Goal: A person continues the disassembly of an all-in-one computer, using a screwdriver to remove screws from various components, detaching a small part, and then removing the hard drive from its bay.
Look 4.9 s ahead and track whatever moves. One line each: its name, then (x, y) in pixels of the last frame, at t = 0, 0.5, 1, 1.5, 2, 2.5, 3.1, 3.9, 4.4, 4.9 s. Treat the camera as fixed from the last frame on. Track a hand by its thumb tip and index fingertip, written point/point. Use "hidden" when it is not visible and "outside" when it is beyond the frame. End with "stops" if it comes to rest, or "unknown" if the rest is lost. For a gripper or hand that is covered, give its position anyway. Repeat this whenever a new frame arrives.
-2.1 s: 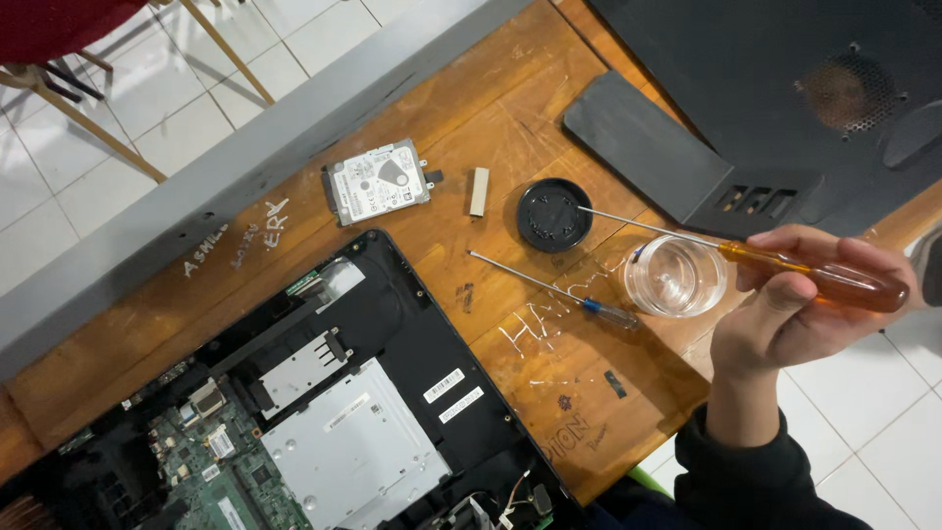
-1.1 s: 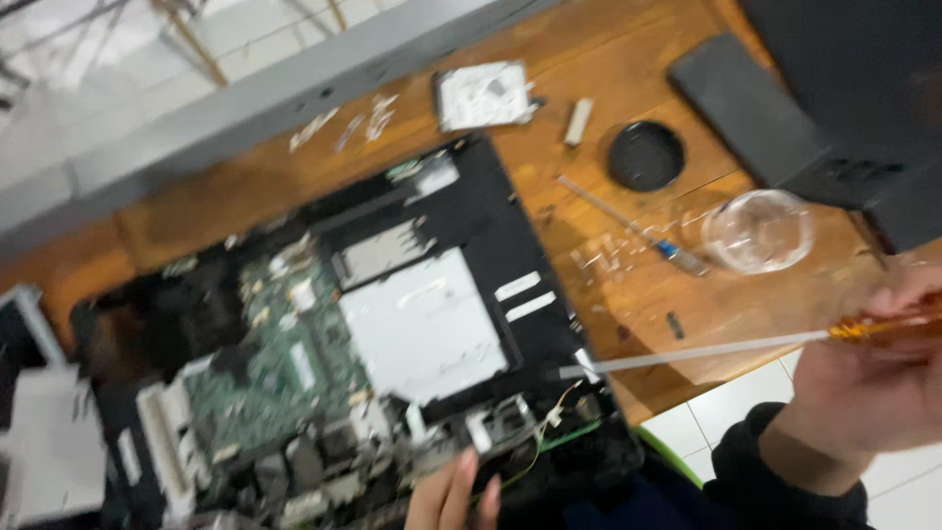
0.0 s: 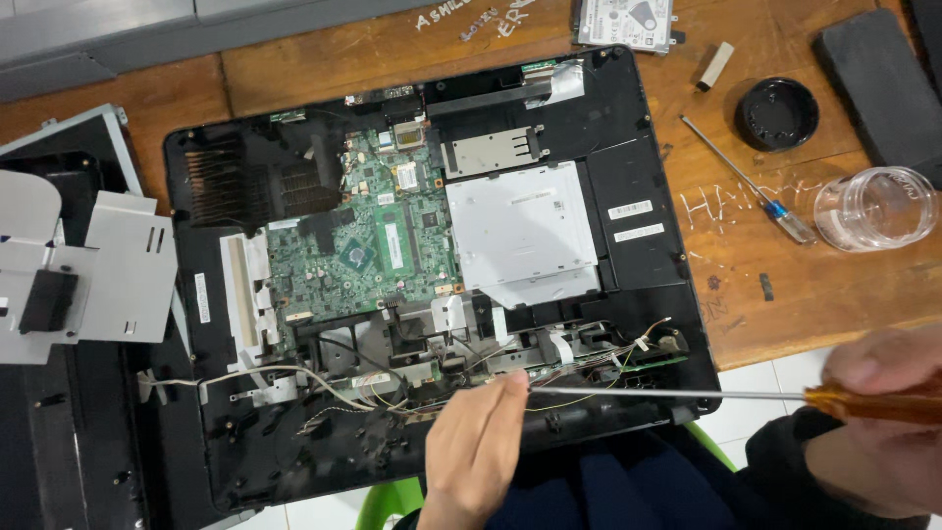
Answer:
orange-handled screwdriver: (810, 396) (706, 316) (616, 144) (598, 114) (537, 118) (567, 115) (728, 109) (648, 180) (585, 96) (548, 108)
left hand: (522, 391)/(514, 380) (479, 333)/(458, 300) (428, 283)/(425, 239) (451, 254)/(470, 195) (436, 247)/(459, 194) (436, 234)/(456, 183) (535, 294)/(489, 162) (512, 282)/(478, 173) (441, 244)/(443, 206) (434, 224)/(445, 224)
right hand: (907, 381)/(858, 377) (843, 354)/(800, 255) (623, 99)/(690, 58) (640, 48)/(667, 19) (532, 86)/(592, 36) (593, 53)/(611, 41) (807, 16)/(768, 57) (694, 100)/(672, 129) (628, 19)/outside (572, 37)/(588, 36)

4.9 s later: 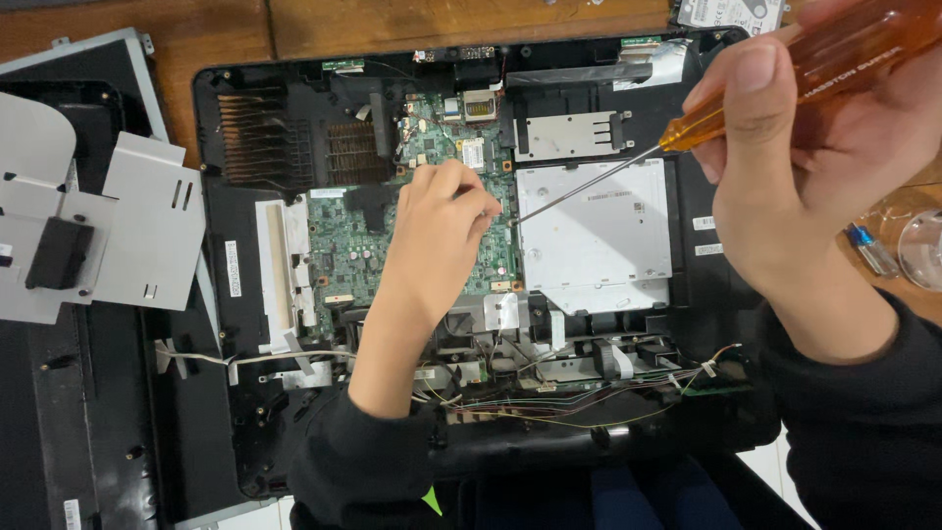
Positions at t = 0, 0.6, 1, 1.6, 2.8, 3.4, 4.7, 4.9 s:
orange-handled screwdriver: (692, 130) (680, 140) (678, 139) (658, 170) (546, 202) (556, 194) (486, 200) (479, 198)
left hand: (482, 216)/(494, 218) (486, 221)/(495, 224) (490, 220)/(497, 226) (491, 220)/(500, 226) (506, 240)/(538, 174) (542, 224)/(552, 201) (510, 233)/(540, 193) (501, 229)/(531, 169)
right hand: (760, 50)/(767, 47) (722, 66)/(825, 35) (719, 65)/(822, 26) (640, 153)/(732, 91) (524, 231)/(530, 122) (516, 278)/(581, 89) (719, 216)/(701, 217) (722, 218)/(704, 216)

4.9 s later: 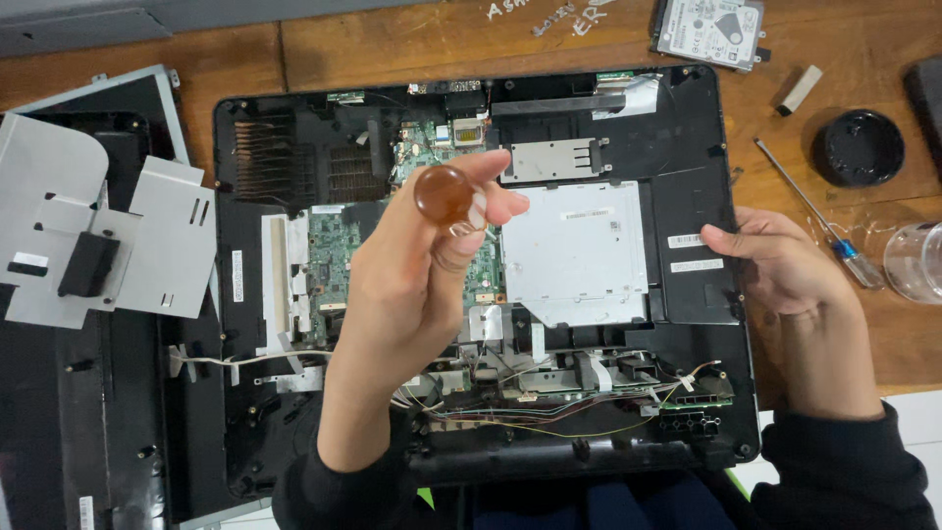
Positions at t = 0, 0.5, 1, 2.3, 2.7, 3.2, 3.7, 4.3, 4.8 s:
orange-handled screwdriver: (446, 199) (464, 209) (546, 228) (541, 215) (559, 231) (547, 232) (548, 220) (553, 235) (576, 193)
left hand: (464, 225)/(492, 174) (471, 234)/(513, 217) (509, 250)/(539, 199) (512, 232)/(534, 171) (564, 252)/(575, 202) (552, 258)/(559, 187) (565, 242)/(556, 137) (566, 232)/(563, 134) (568, 225)/(559, 139)
right hand: (709, 235)/(694, 234) (708, 234)/(692, 224) (715, 206)/(738, 84) (473, 299)/(579, 202) (492, 297)/(655, 240) (519, 247)/(573, 210) (493, 281)/(590, 199) (628, 221)/(539, 204) (535, 257)/(616, 177)

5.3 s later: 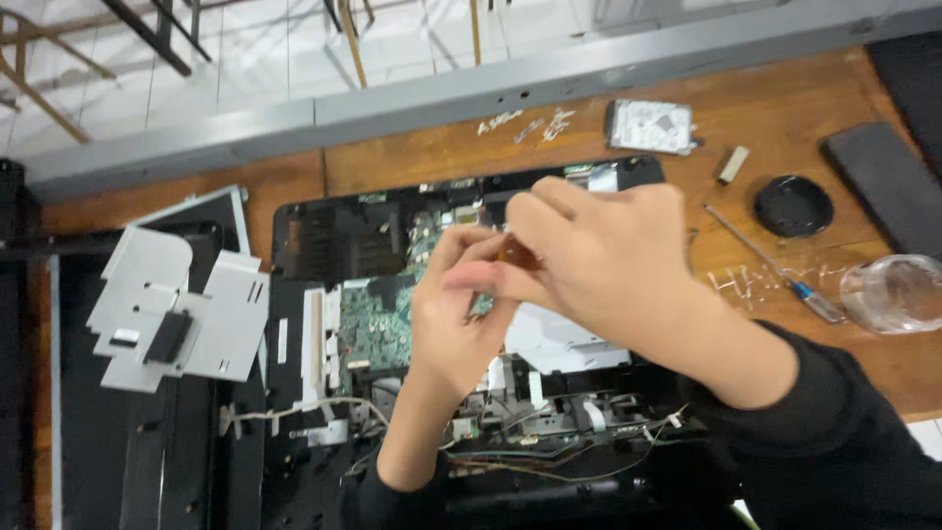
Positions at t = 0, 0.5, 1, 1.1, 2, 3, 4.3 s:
orange-handled screwdriver: (515, 253) (501, 264) (494, 257) (486, 263) hidden hidden (500, 262)
left hand: (530, 283)/(522, 237) (499, 273)/(506, 232) (476, 291)/(507, 258) (472, 285)/(495, 247) (518, 276)/(496, 273) (509, 285)/(522, 271) (494, 279)/(522, 254)
right hand: (450, 288)/(547, 245) (567, 260)/(493, 242) (494, 245)/(504, 230) (548, 262)/(462, 232) (565, 290)/(479, 275) (497, 248)/(543, 241) (520, 270)/(516, 248)

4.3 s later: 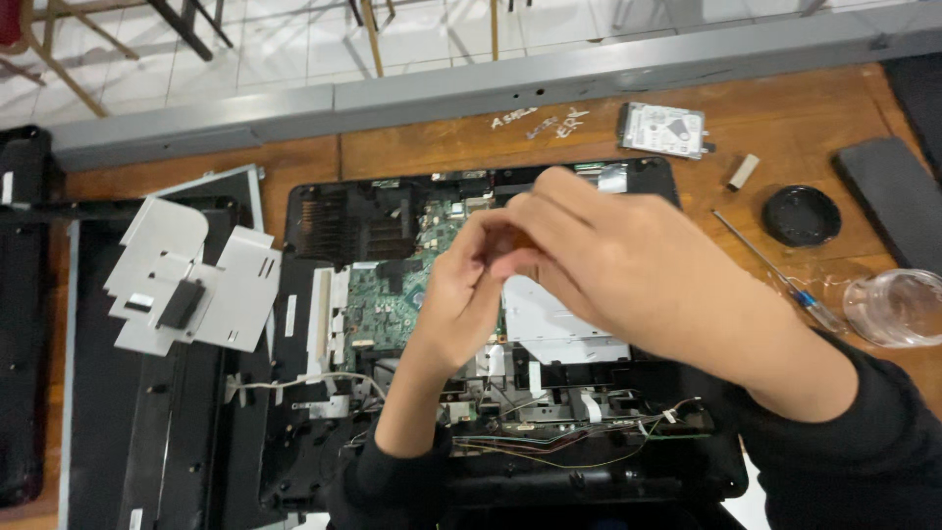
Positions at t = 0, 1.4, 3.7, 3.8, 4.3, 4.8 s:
orange-handled screwdriver: (508, 247) (483, 257) (677, 291) (604, 291) (494, 329) (492, 335)
left hand: (501, 265)/(529, 242) (519, 291)/(480, 298) (463, 513)/outside (419, 488)/outside (336, 348)/(348, 343) (341, 345)/(350, 342)
right hand: (527, 254)/(524, 233) (464, 355)/(522, 252) (737, 268)/(722, 267) (646, 275)/(623, 279) (488, 333)/(471, 325) (481, 344)/(472, 337)

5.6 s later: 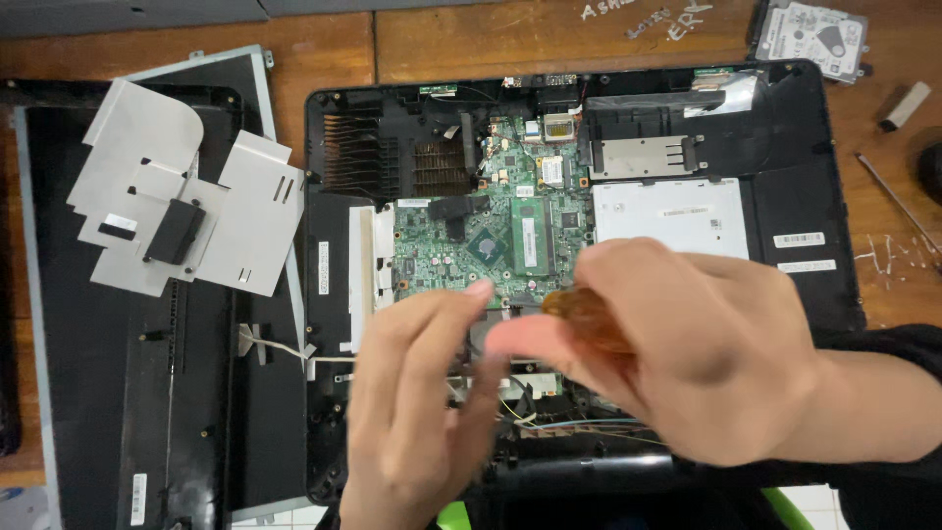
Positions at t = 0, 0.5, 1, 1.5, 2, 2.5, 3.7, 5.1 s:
orange-handled screwdriver: (581, 317) (552, 303) (524, 323) (565, 318) (543, 320) (543, 337) (525, 356) hidden
left hand: (499, 343)/(477, 291) (542, 328)/(513, 263) (522, 316)/(525, 213) (561, 332)/(578, 275) (525, 332)/(555, 284) (576, 345)/(518, 253) (592, 356)/(533, 298) (579, 457)/(593, 357)
right hand: (507, 357)/(589, 308) (460, 413)/(609, 281) (441, 429)/(585, 316) (473, 407)/(634, 322) (470, 393)/(636, 327) (457, 429)/(608, 329) (455, 484)/(624, 368) (525, 517)/outside

